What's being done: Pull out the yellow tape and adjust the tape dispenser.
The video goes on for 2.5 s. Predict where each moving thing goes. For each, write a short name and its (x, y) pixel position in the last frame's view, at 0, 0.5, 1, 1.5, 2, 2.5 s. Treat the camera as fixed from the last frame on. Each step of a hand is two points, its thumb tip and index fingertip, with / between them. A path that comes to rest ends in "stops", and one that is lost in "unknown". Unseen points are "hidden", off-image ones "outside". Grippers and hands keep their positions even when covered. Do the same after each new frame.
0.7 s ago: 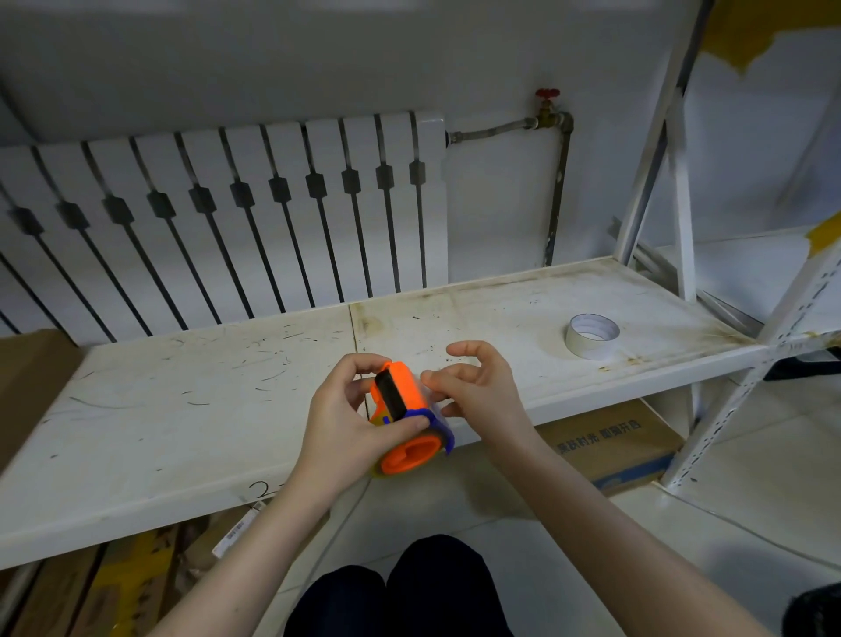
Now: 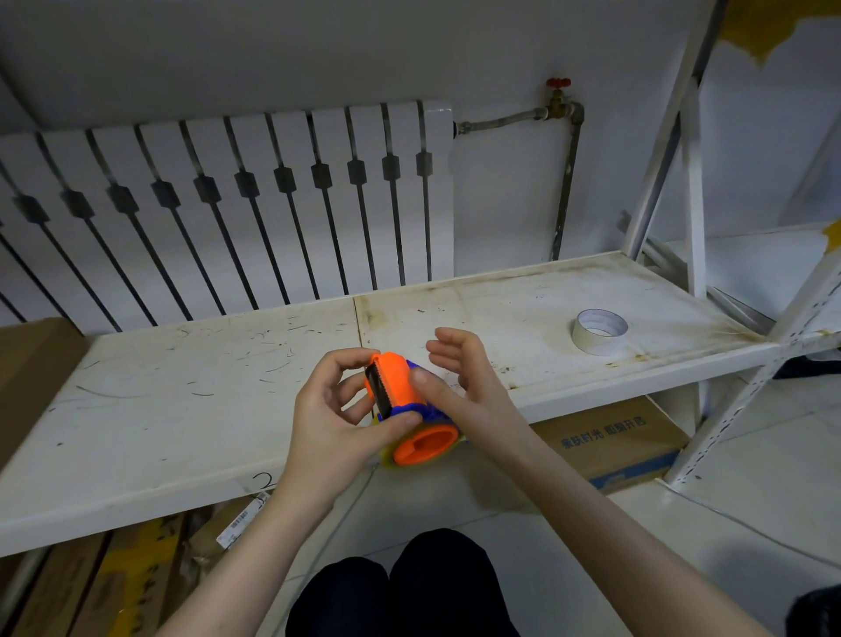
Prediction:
orange and blue tape dispenser with yellow tape: (411, 412) (421, 413) (419, 425) (404, 426) (414, 400) (516, 337)
left hand: (419, 422)/(384, 360) (410, 424)/(374, 357) (416, 415)/(380, 362) (379, 358)/(366, 360) (352, 349)/(356, 367) (364, 370)/(372, 361)
right hand: (411, 372)/(428, 330) (436, 361)/(430, 354) (425, 385)/(420, 374) (392, 472)/(397, 371) (420, 455)/(435, 381) (489, 367)/(543, 325)

